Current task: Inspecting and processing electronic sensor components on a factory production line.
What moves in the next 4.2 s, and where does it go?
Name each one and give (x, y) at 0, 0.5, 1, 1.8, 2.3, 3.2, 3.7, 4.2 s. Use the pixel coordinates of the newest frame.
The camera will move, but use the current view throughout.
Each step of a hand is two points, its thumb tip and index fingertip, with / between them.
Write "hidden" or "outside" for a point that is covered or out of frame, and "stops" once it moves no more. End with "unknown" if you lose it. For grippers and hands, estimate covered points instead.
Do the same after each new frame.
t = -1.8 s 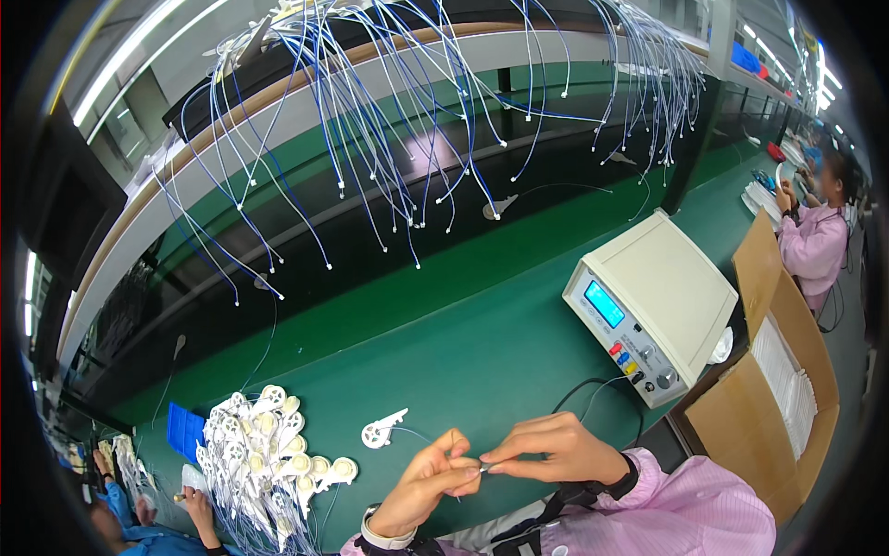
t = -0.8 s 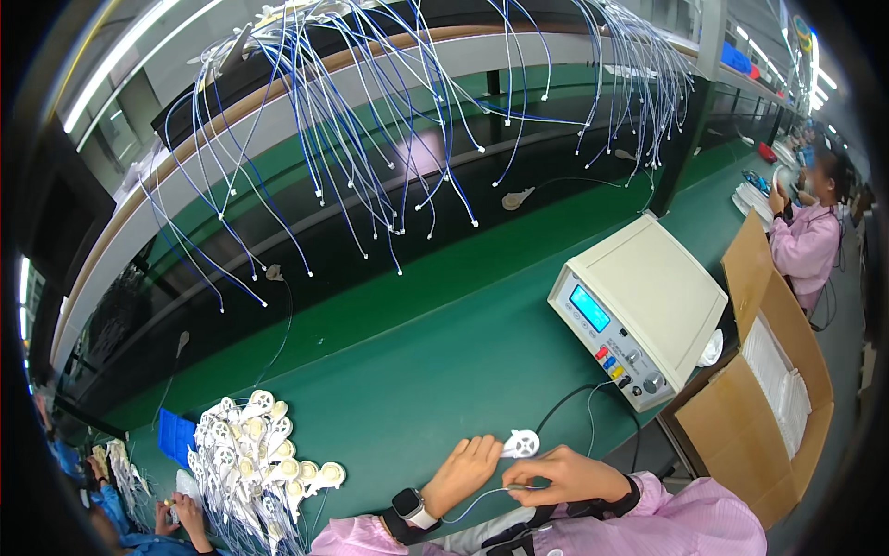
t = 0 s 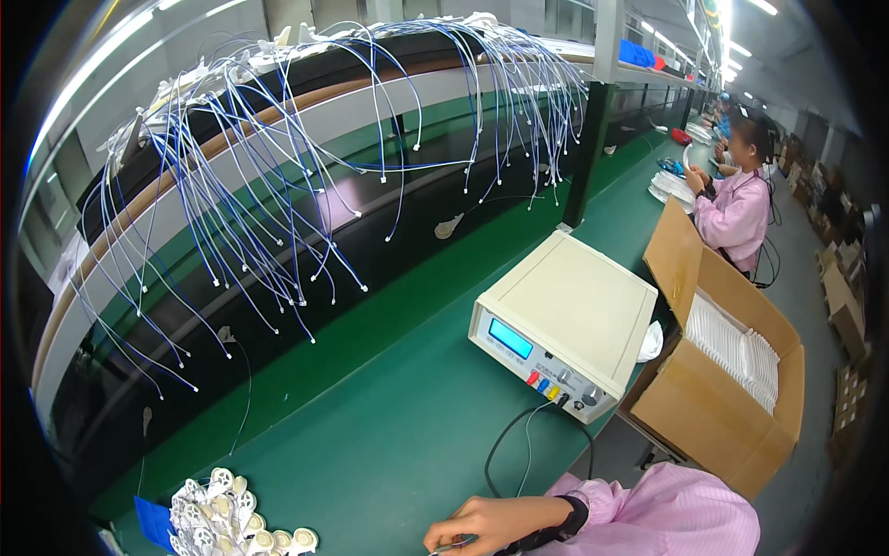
white wired sensor: hidden hidden hidden (307, 298) (325, 266) stops
white wired sensor: (225, 335) (225, 335) (225, 335) (225, 335) (225, 335) (302, 401) (302, 399) (313, 392)
thin test lead with connector: (450, 546) (451, 544) (454, 537) (510, 445) (504, 466) (422, 513) (419, 507) (430, 503)
right hand: outside/(441, 554) outside/(442, 552) (448, 548)/(434, 540) (515, 448)/(503, 419) (506, 474)/(489, 448) (421, 521)/(421, 509) (420, 516)/(418, 501) (425, 514)/(422, 504)

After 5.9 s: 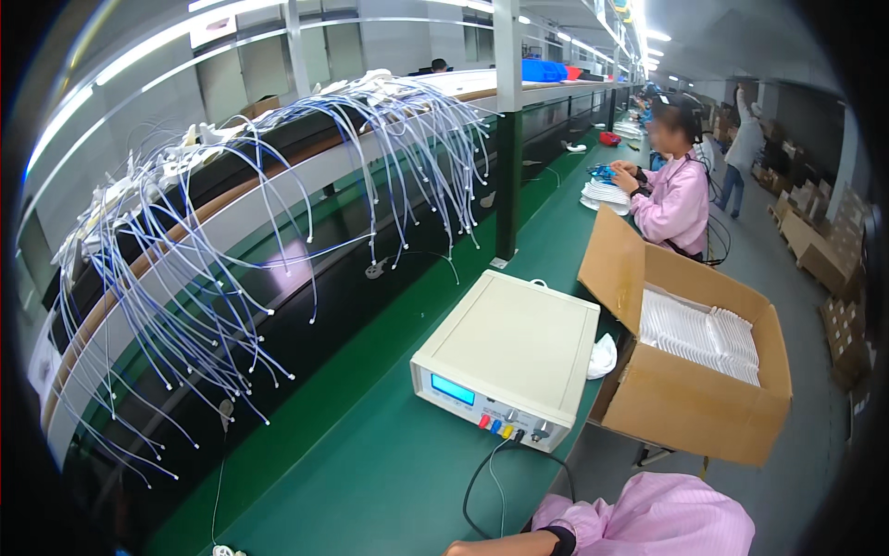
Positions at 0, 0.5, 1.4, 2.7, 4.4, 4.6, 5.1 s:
white wired sensor: (226, 410) (226, 410) (226, 410) (254, 468) hidden hidden hidden
thin test lead with connector: hidden hidden (489, 498) (416, 552) hidden hidden hidden
right hand: outside outside (490, 502)/(476, 492) outside/(413, 548) outside outside outside

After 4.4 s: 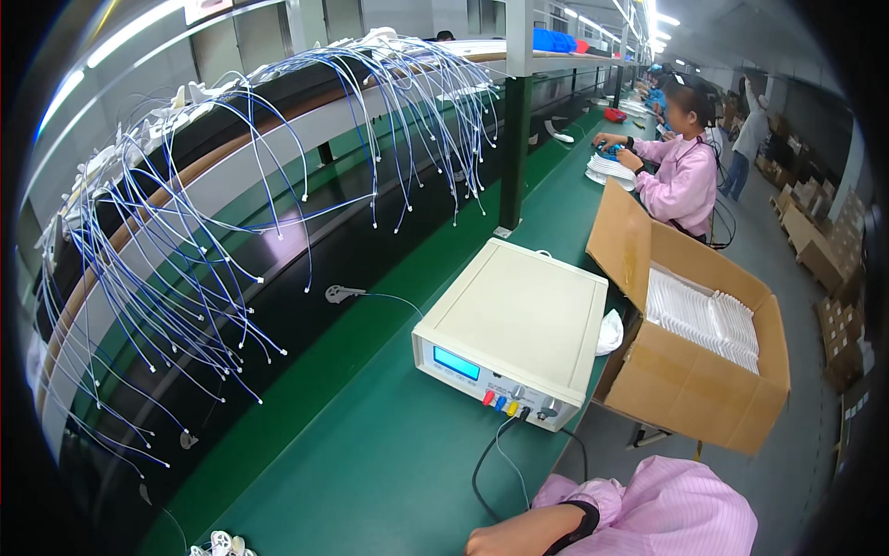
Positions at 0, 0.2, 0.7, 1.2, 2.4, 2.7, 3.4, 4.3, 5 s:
white wired sensor: hidden hidden hidden (252, 379) (392, 221) stops
white wired sensor: (187, 439) (187, 439) (187, 439) (187, 439) (333, 523) outside outside outside outside
thin test lead with connector: hidden hidden hidden (475, 473) (483, 484) (471, 496) (447, 542) (428, 545) (422, 512)
right hand: outside outside outside (471, 479)/(458, 461) (478, 487)/(468, 476) (473, 499)/(459, 487) outside (433, 555)/(418, 548) (416, 521)/(414, 511)

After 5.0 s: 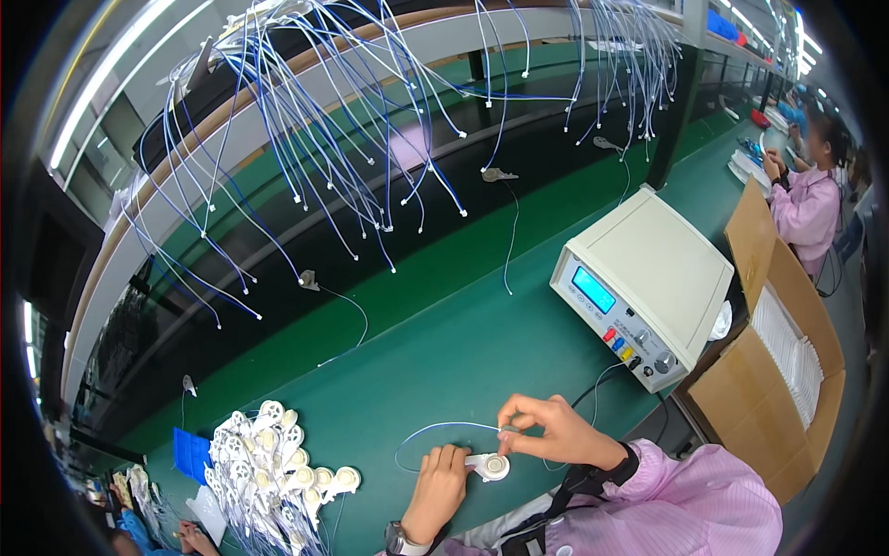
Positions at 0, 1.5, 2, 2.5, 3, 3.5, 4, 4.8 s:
white wired sensor: (489, 467) hidden (295, 313) (277, 303) stops
white wired sensor: (308, 279) (308, 279) (308, 279) (308, 279) (411, 293) (479, 383) (486, 387) (466, 380)
thin test lead with connector: (511, 430) (519, 496) (531, 437) (550, 422) (540, 436) (547, 451) (534, 455) (552, 475)
left hand: (459, 470)/(464, 456) outside (304, 323)/(321, 333) (412, 317)/(408, 313) (409, 404)/(403, 404) (512, 457)/(510, 451) (511, 466)/(508, 463) (462, 408)/(469, 414)
right hand: (502, 438)/(503, 426) (514, 508)/(512, 497) (526, 437)/(507, 418) (547, 424)/(533, 408) (538, 444)/(533, 430) (542, 457)/(537, 438) (534, 469)/(526, 450) (547, 484)/(545, 477)

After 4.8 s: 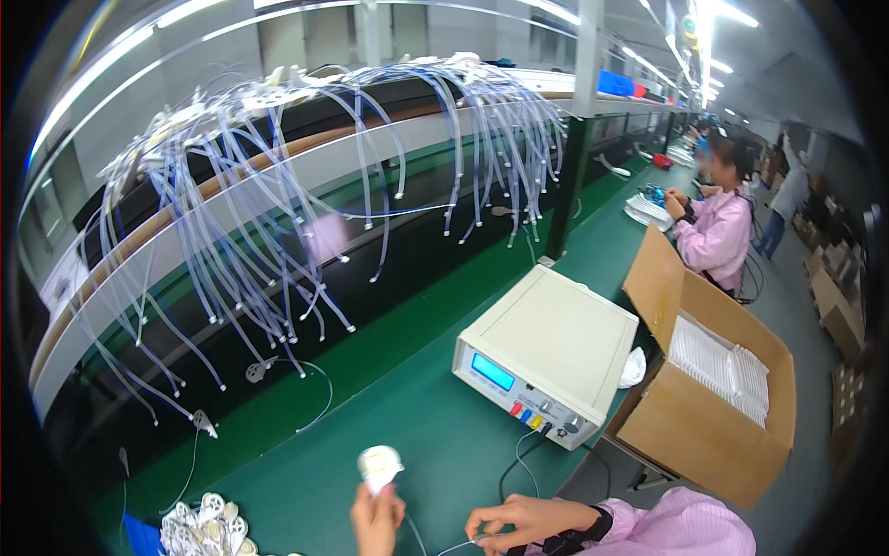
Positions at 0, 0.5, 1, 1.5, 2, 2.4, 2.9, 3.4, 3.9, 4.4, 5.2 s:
white wired sensor: (379, 467) hidden hidden hidden hidden hidden hidden hidden (397, 518) (395, 513) (391, 511)
thin test lead with connector: (483, 538) (464, 547) (464, 547) (466, 543) (468, 540) (470, 540) (469, 542) (468, 545) (463, 548) (450, 545) (441, 538)
right hand: (480, 546)/(477, 540) outside/(457, 552) outside/(461, 553) (462, 554)/(456, 546) (464, 550)/(456, 542) (461, 551)/(455, 543) (459, 553)/(453, 546) (462, 555)/(456, 548) (458, 555)/(451, 546) (447, 555)/(437, 544) (448, 545)/(430, 529)

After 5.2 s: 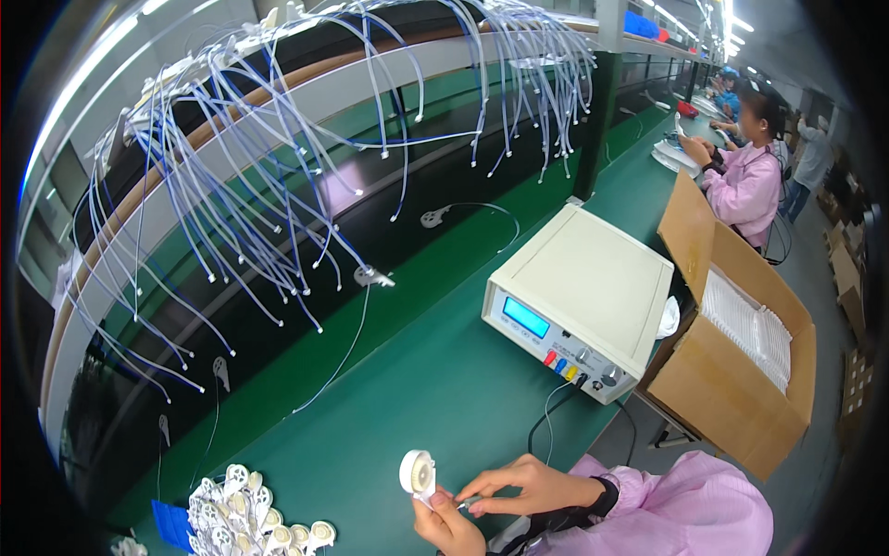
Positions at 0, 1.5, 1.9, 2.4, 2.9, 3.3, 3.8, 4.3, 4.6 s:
white wired sensor: (418, 475) (442, 459) (438, 462) (430, 457) outside (505, 16) stops
white wired sensor: (371, 277) (371, 277) (371, 277) (371, 277) (371, 277) (371, 277) (371, 277) (371, 277) (522, 179)
thin test lead with connector: (471, 503) (475, 495) (474, 497) (486, 493) hidden hidden hidden hidden hidden
left hand: (437, 494)/(448, 490) (454, 485)/(459, 480) (452, 486)/(453, 476) (441, 481)/(445, 470) outside (518, 79)/(507, 55) (440, 276)/(443, 280) (478, 270)/(475, 260) (436, 251)/(434, 243)
right hand: (477, 511)/(460, 494) (478, 504)/(476, 493) (475, 505)/(477, 494) (492, 493)/(496, 484) (527, 464)/(527, 462) (537, 471)/(537, 469) (540, 473)/(540, 471) (530, 479)/(529, 476) (533, 478)/(532, 469)

